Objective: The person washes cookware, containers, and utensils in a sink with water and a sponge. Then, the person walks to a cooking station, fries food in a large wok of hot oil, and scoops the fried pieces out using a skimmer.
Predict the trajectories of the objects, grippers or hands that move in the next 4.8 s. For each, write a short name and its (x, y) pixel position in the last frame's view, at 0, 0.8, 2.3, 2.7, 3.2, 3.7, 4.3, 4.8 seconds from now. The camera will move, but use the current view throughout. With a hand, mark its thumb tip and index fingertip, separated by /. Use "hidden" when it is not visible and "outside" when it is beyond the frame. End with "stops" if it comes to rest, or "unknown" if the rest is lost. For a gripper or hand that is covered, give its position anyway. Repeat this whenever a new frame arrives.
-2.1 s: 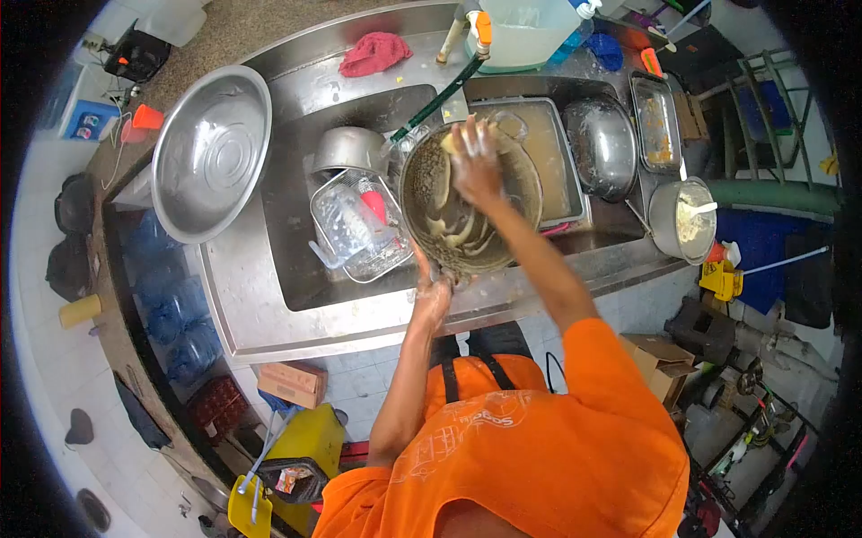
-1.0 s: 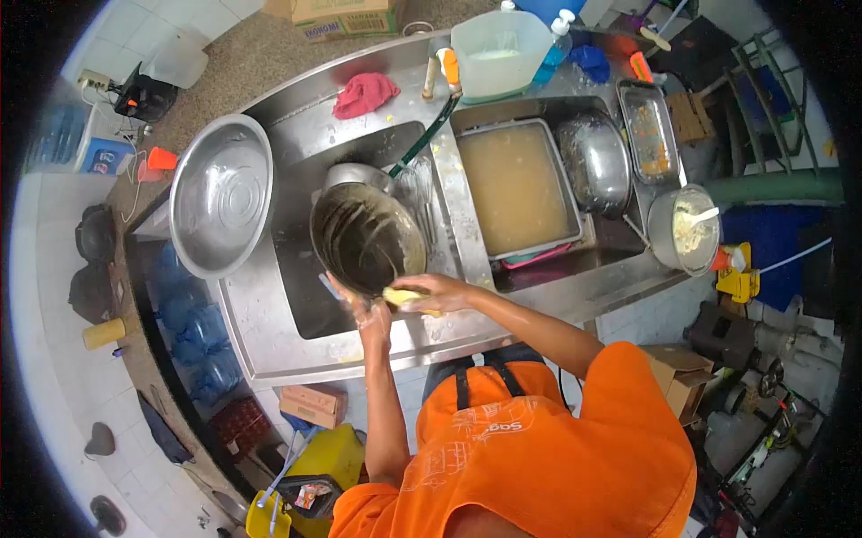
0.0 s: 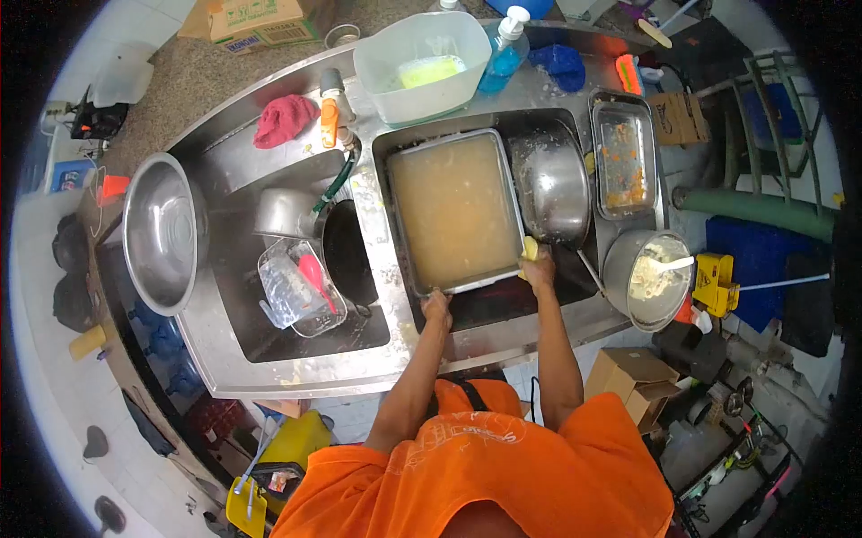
dark yellow sponge: (529, 250) (506, 226) (453, 367) (331, 218) (332, 227) (314, 237) (316, 303) (276, 350)
gray rectangular plastic tub: (455, 213) (460, 238) (298, 335) (249, 329) (232, 300) (240, 296) (279, 261) (268, 272)
faucet with green hose: (337, 182) (337, 182) hidden (348, 165) (343, 180) (321, 195) stops
left hand: (431, 287)/(436, 284) (441, 302)/(445, 303) (259, 385)/(239, 357) (214, 379)/(207, 368) (216, 366)/(199, 351) (221, 346)/(202, 330) (240, 322)/(236, 318) (230, 328)/(229, 321)
right hand: (521, 257)/(527, 249) (498, 242)/(508, 229) (424, 365)/(446, 327) (315, 200)/(322, 200) (317, 210)/(325, 203) (298, 218)/(305, 213) (316, 317)/(319, 299) (288, 353)/(290, 348)

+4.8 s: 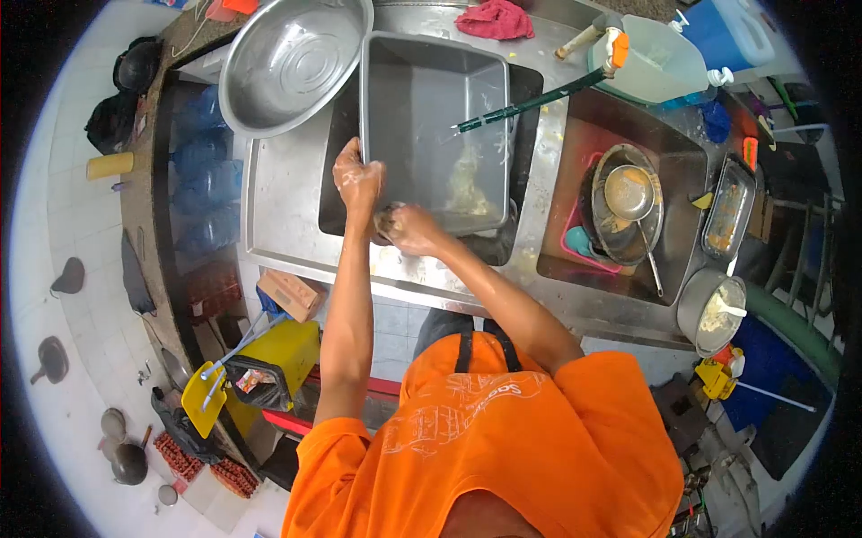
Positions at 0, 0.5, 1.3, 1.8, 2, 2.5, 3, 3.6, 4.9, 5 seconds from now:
dark yellow sponge: (387, 222) (411, 135) (471, 177) (509, 208) (523, 210) (555, 214) stops
gray rectangular plastic tub: (436, 134) (429, 151) (425, 151) (422, 146) (418, 144) (431, 135) (415, 175) (407, 173) (462, 128) (453, 125)
faucet with green hose: (531, 104) (531, 104) (531, 104) (531, 104) (531, 104) (531, 104) (531, 104) (550, 108) (557, 94) (561, 95)
left hand: (373, 163)/(375, 155) (365, 171)/(369, 150) (361, 164)/(369, 151) (350, 162)/(352, 148) (363, 139)/(354, 129) (388, 120)/(366, 103) (396, 168)/(378, 135) (457, 162)/(449, 164) (424, 140)/(400, 101) (414, 131)/(399, 91)
right hand: (403, 230)/(404, 226) (409, 134)/(409, 122) (383, 183)/(379, 183) (492, 200)/(492, 201) (565, 192)/(567, 180) (482, 81)/(493, 84) (482, 102)/(483, 101) (488, 124)/(486, 143) (474, 118)/(463, 128) (480, 121)/(469, 130)

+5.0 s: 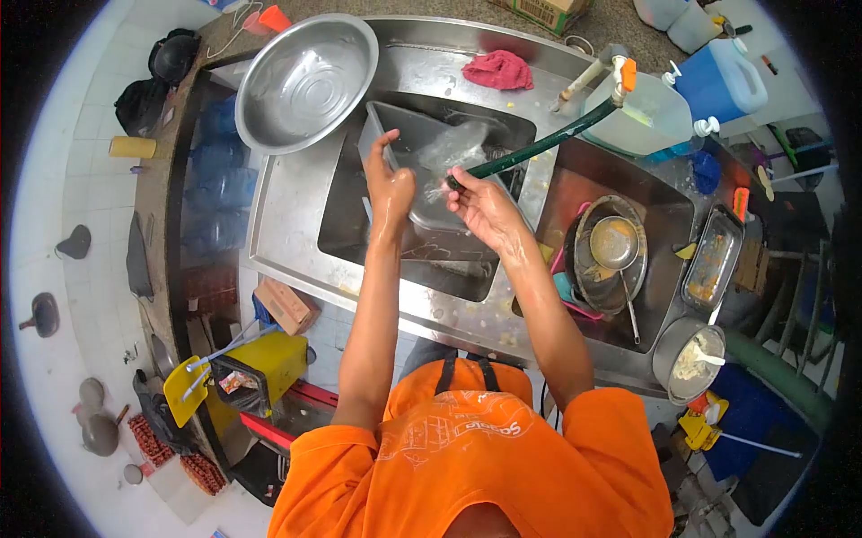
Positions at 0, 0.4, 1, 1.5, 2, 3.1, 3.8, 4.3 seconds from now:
gray rectangular plastic tub: (439, 169) (429, 188) (416, 202) (378, 237) (410, 224) (395, 148) (408, 174) (556, 439)
faucet with green hose: (533, 148) (540, 145) (529, 165) (522, 162) (512, 142) (539, 160) stops
left hand: (405, 172)/(396, 135) (415, 129)/(420, 104) (368, 152)/(363, 136) (364, 217)/(356, 184) (358, 183)/(365, 164) (357, 268)/(335, 236) (320, 302)/(270, 261) (462, 448)/(471, 436)
right hand: (459, 169)/(449, 176) (467, 155)/(459, 162) (463, 197)/(457, 195) (448, 185)/(446, 192) (429, 137)/(426, 142) (427, 206)/(450, 192) (464, 227)/(484, 202) (585, 485)/(599, 468)

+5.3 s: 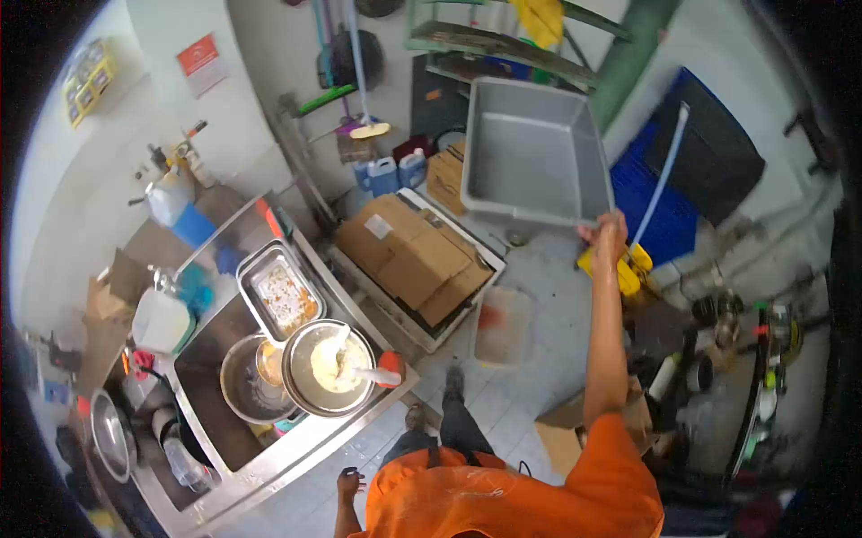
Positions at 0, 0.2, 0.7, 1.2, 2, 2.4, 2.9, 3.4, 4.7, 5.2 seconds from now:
gray rectangular plastic tub: (536, 155) (492, 77) (456, 35) (393, 110) (393, 110) hidden hidden hidden hidden hidden
large batter-stained steel bowl: (260, 378) (260, 378) (260, 378) (260, 378) (261, 384) (211, 416) (210, 408) (253, 291) (256, 302) (256, 302)
long-handled metal strainer: (273, 363) (273, 363) (273, 363) (273, 363) (273, 363) (240, 383) (236, 388) (263, 278) (222, 316) (222, 316)
rectangular steel tray: hidden hidden hidden hidden hidden hidden hidden (227, 394) (321, 369) (231, 411)
left hand: (356, 474)/(355, 468) (361, 479)/(357, 479) (418, 501)/(410, 500) (279, 470)/(274, 469) (252, 421)/(250, 420) (216, 455)/(217, 450) (199, 457)/(203, 456) (223, 344)/(222, 336) (206, 449)/(205, 444) (216, 434)/(230, 437)
right hand: (605, 217)/(603, 211) (537, 108)/(552, 111) (488, 33)/(508, 38) (443, 121)/(443, 116) (257, 442)/(259, 443) (225, 416)/(219, 410) (239, 403)/(240, 388) (294, 294)/(302, 284) (337, 380)/(343, 368) (209, 416)/(210, 418)

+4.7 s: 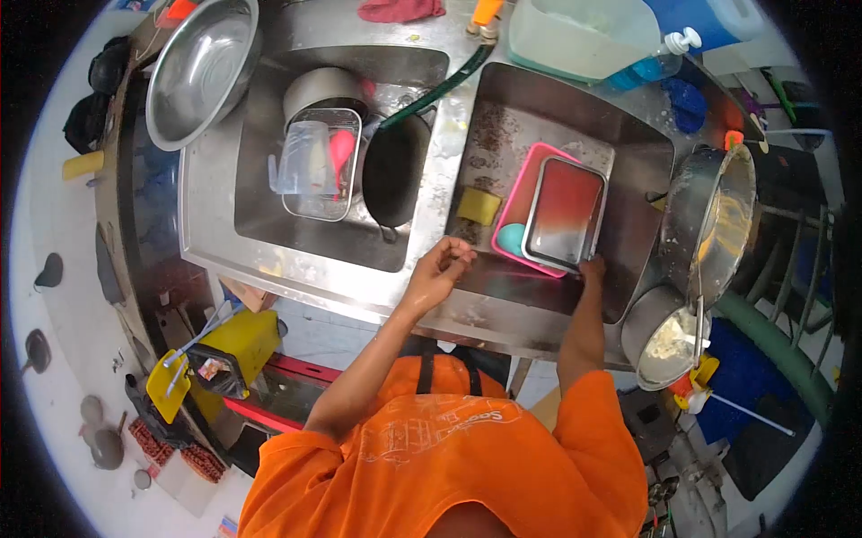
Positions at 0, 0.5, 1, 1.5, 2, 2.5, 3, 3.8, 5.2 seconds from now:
rectangular steel tray: (564, 214) (542, 235) (426, 240) (348, 177) (334, 176) (291, 148) (313, 164) (323, 142) (319, 141)
light yellow soapy sponge: hidden (569, 19) (569, 19) (586, 29) (313, 136) (255, 203) (269, 146) (524, 230) (460, 211)
teal plastic scoop: (512, 239) (512, 239) (512, 239) (512, 239) (512, 239) (512, 239) (512, 239) (508, 227) (386, 155)
left hand: (465, 260)/(468, 250) (507, 256)/(504, 262) (335, 294)/(351, 258) (296, 253)/(286, 201) (276, 246)/(269, 187) (234, 205)/(240, 167) (237, 203)/(254, 174) (304, 176)/(290, 153) (387, 168)/(379, 157)
right hand: (585, 257)/(597, 254) (574, 275)/(577, 282) (598, 42)/(598, 61) (572, 27)/(574, 27) (315, 153)/(315, 117) (243, 220)/(248, 213) (260, 161)/(263, 143) (531, 233)/(537, 231) (476, 222)/(473, 200)

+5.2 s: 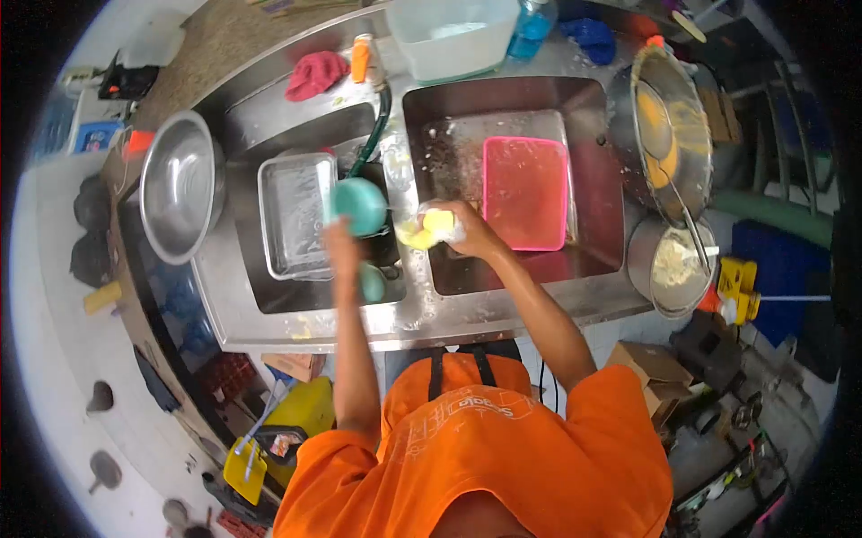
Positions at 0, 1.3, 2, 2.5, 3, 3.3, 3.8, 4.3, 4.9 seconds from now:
faucet with green hose: (374, 134) (374, 134) (374, 134) (362, 152) (412, 134) (417, 134) (433, 142) (416, 125) (442, 131)
light yellow soapy sponge: (426, 229) (554, 208) (540, 90) (492, 57) (446, 32) stops
teal plastic scoop: (358, 206) (362, 162) (362, 162) (362, 162) (362, 162) (362, 162) (362, 162) hidden hidden
pink plastic tray: (524, 194) (529, 197) (490, 224) (487, 230) (475, 219) (482, 203) (487, 185) (487, 185) (476, 191)
left hand: (356, 218)/(347, 211) (502, 231)/(507, 231) (465, 245)/(471, 229) (459, 270)/(463, 252) (467, 249)/(466, 230) (462, 239)/(461, 224) (439, 189)/(431, 181) (386, 61)/(383, 67) (464, 159)/(455, 154)
right hand: (435, 233)/(424, 216) (554, 210)/(565, 192) (516, 103)/(529, 88) (364, 96)/(378, 91) (366, 57)/(373, 70) (373, 98)/(395, 105) (395, 106)/(404, 111) (415, 145)/(422, 145) (511, 210)/(520, 210)

